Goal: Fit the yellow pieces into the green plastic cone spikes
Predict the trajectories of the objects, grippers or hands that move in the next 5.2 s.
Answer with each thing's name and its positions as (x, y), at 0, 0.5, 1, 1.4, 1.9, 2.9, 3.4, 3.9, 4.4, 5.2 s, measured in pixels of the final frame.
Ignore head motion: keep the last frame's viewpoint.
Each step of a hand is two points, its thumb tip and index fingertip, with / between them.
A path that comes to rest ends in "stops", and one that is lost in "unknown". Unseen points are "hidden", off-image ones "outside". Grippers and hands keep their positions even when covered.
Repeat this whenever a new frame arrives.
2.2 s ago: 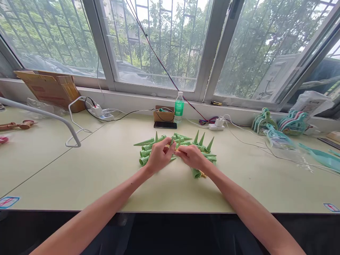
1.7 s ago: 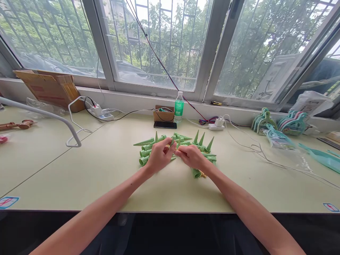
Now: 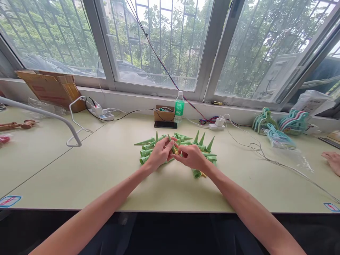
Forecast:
left hand: (176, 141)/(178, 141) (178, 144)/(180, 145) (178, 144)/(179, 146) (178, 144)/(179, 146) (178, 144)/(179, 146) (180, 145)/(179, 145) (181, 145)/(178, 150) (181, 147)/(178, 149) stops

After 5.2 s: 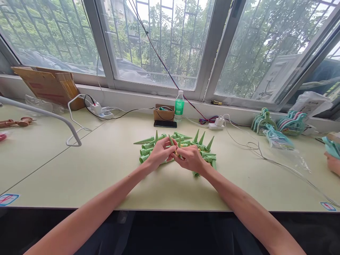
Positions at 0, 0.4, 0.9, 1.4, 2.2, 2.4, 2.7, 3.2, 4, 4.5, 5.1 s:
green plastic cone: (172, 142) (171, 143) (176, 143) (181, 143) (196, 134) (195, 134) (194, 134) (187, 134) (183, 135) (182, 136) (180, 137)
left hand: (179, 147)/(176, 147) (174, 138)/(175, 144) (178, 144)/(179, 149) (179, 144)/(182, 145) (185, 160)/(179, 167) (184, 162)/(180, 169) (181, 161)/(180, 168) (183, 165)/(186, 168) (183, 172)/(183, 177) (188, 179)/(185, 184) (189, 177)/(185, 183)
right hand: (173, 154)/(180, 159) (176, 149)/(186, 155) (175, 152)/(178, 153) (181, 147)/(188, 152) (192, 135)/(194, 138) (192, 134)/(195, 140) (192, 134)/(195, 141) (195, 127)/(198, 137) (181, 135)/(186, 140) (181, 138)/(183, 140) (185, 143)/(184, 141)

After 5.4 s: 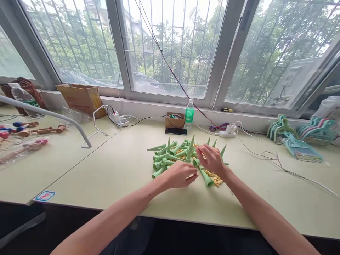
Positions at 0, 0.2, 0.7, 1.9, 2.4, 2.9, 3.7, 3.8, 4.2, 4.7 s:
green plastic cone: (189, 156) (189, 156) (189, 156) (189, 156) (189, 156) (189, 156) (193, 163) stops
left hand: (196, 175)/(190, 180) (188, 167)/(184, 170) (184, 167)/(181, 170) (186, 154)/(186, 155) (188, 155)/(187, 153) (188, 157)/(187, 156) (188, 158)/(187, 160) (188, 158)/(186, 159) (187, 158)/(189, 157) (188, 161)/(188, 163)
right hand: (199, 151)/(197, 153) (201, 150)/(200, 154) (199, 149)/(199, 154) (204, 151)/(201, 151) (204, 154)/(200, 150) (204, 155)/(199, 150) (200, 148)/(198, 145) (200, 148)/(198, 145) (196, 150)/(194, 147) (195, 150)/(193, 144)

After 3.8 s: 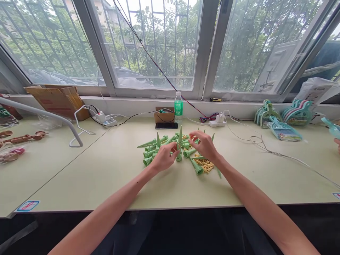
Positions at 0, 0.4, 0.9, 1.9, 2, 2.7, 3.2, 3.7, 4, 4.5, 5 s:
green plastic cone: (179, 155) (179, 154) (179, 153) (178, 149) (178, 147) (170, 141) stops
small yellow piece: hidden (185, 138) (184, 137) (183, 140) (183, 141) (181, 145) stops
left hand: (179, 151)/(178, 152) (179, 151)/(180, 150) (180, 154)/(179, 156) (180, 155)/(179, 157) (180, 152)/(179, 154) (179, 143)/(175, 147) (182, 145)/(178, 148) stops
right hand: (190, 140)/(188, 137) (186, 142)/(184, 140) (185, 143)/(183, 137) (186, 142)/(184, 142) (186, 142)/(184, 142) (182, 144)/(183, 146) (182, 145)/(183, 147) (182, 145)/(183, 147) (181, 145)/(184, 148) (181, 145)/(187, 150) (181, 145)/(186, 151)

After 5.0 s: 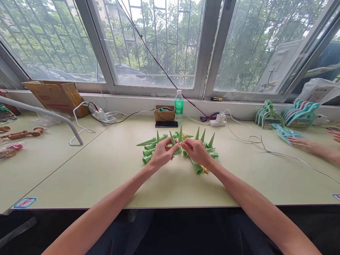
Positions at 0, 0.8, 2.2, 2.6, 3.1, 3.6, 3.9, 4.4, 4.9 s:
green plastic cone: (173, 140) (173, 141) (176, 145) (177, 143) (178, 144) (180, 148) stops
left hand: (182, 144)/(179, 146) (179, 141)/(176, 149) (173, 138)/(173, 141) (175, 142)/(176, 141) (179, 141)/(178, 142) (182, 148)/(178, 143) (182, 149)/(178, 146) (172, 137)/(173, 149) (176, 139)/(178, 160)

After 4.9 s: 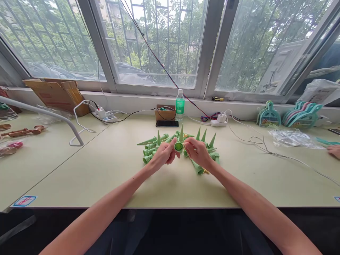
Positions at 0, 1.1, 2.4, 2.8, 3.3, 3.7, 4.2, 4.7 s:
green plastic cone: (178, 147) (179, 140) (182, 152) (180, 147) (180, 146) (178, 145) (176, 141) (178, 138)
left hand: (177, 138)/(178, 159) (182, 148)/(175, 155) (183, 146)/(177, 156) (184, 151)/(181, 150) (179, 150)/(179, 142) (174, 138)/(172, 144) (181, 143)/(173, 152) (183, 146)/(176, 149)
right hand: (186, 143)/(185, 149) (185, 143)/(193, 151) (186, 143)/(188, 149) (185, 143)/(190, 153) (186, 142)/(190, 151) (185, 143)/(188, 151) (184, 146)/(185, 151) (184, 145)/(188, 152)

